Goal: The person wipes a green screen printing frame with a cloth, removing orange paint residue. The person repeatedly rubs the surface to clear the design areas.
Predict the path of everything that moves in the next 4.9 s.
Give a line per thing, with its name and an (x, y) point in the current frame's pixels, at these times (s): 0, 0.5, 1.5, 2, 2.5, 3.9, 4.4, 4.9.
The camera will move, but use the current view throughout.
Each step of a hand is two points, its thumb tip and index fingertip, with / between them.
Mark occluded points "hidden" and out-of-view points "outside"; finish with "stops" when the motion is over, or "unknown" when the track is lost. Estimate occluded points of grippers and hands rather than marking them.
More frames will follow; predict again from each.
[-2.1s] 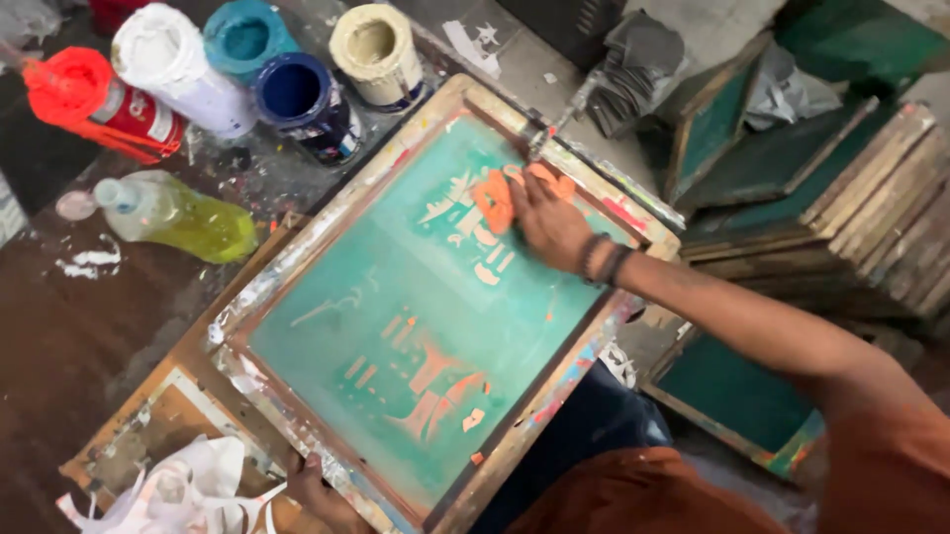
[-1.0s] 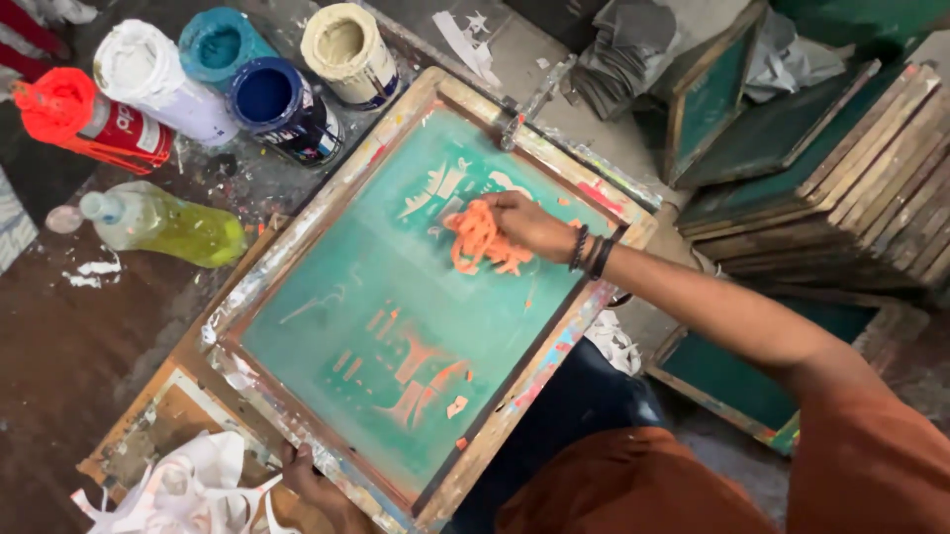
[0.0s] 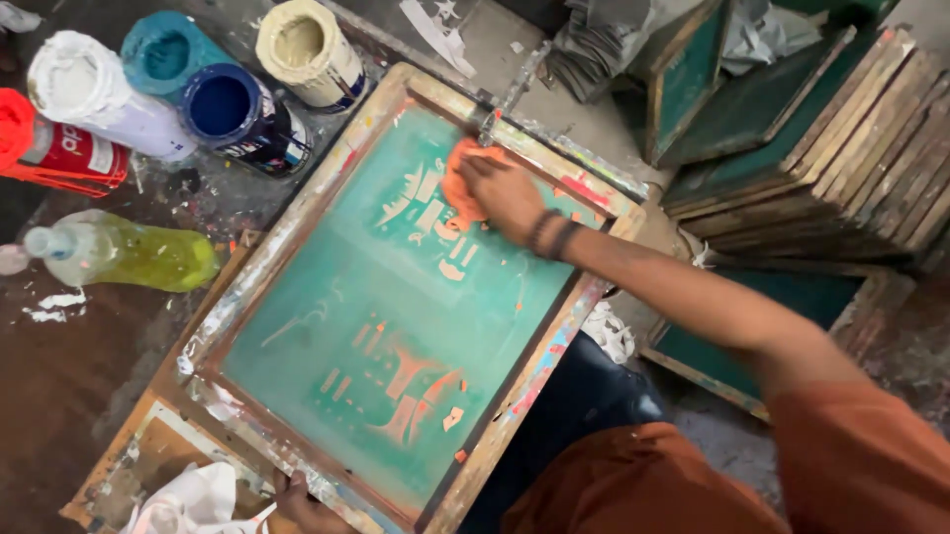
orange-stained cloth: (466, 181) (494, 190) (403, 125) (494, 182) (431, 138) (409, 143) (357, 222) (403, 150)
left hand: (318, 492)/(287, 470) (307, 481)/(285, 460) (336, 474)/(295, 478) (296, 475)/(292, 448) (290, 472)/(286, 439) (296, 486)/(289, 451) (289, 475)/(287, 443) (304, 480)/(292, 468)
right hand: (486, 198)/(465, 167) (520, 214)/(503, 179) (399, 143)/(397, 120) (512, 218)/(502, 185) (418, 167)/(431, 127) (408, 164)/(404, 125) (338, 253)/(318, 232) (369, 178)/(358, 166)

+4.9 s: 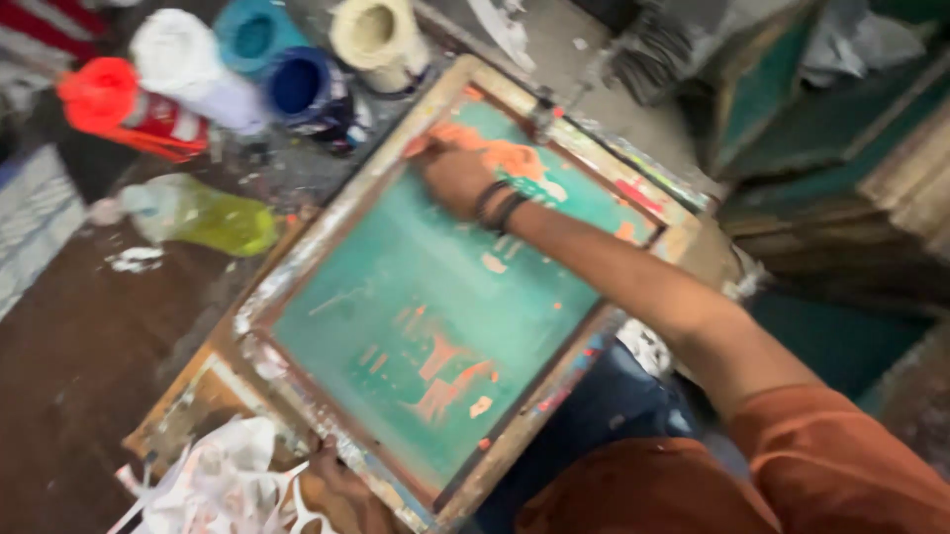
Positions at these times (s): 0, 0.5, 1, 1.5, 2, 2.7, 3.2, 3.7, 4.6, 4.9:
orange-stained cloth: (468, 150) (561, 199) (564, 271) (590, 221) (551, 196) (597, 240) (539, 224) (481, 284) (414, 251) (446, 376)
left hand: (345, 453)/(335, 440) (347, 445)/(342, 431) (361, 450)/(339, 442) (336, 441)/(332, 412) (337, 440)/(335, 413) (341, 445)/(337, 421) (341, 446)/(339, 423) (345, 445)/(341, 425) (342, 447)/(341, 430) (348, 444)/(346, 446)
right hand: (432, 174)/(423, 161) (571, 229)/(552, 193) (573, 284)/(543, 259) (596, 221)/(568, 189) (563, 216)/(545, 188) (614, 249)/(579, 226) (572, 226)/(528, 213) (513, 311)/(477, 296) (428, 275)/(411, 269) (488, 401)/(465, 395)

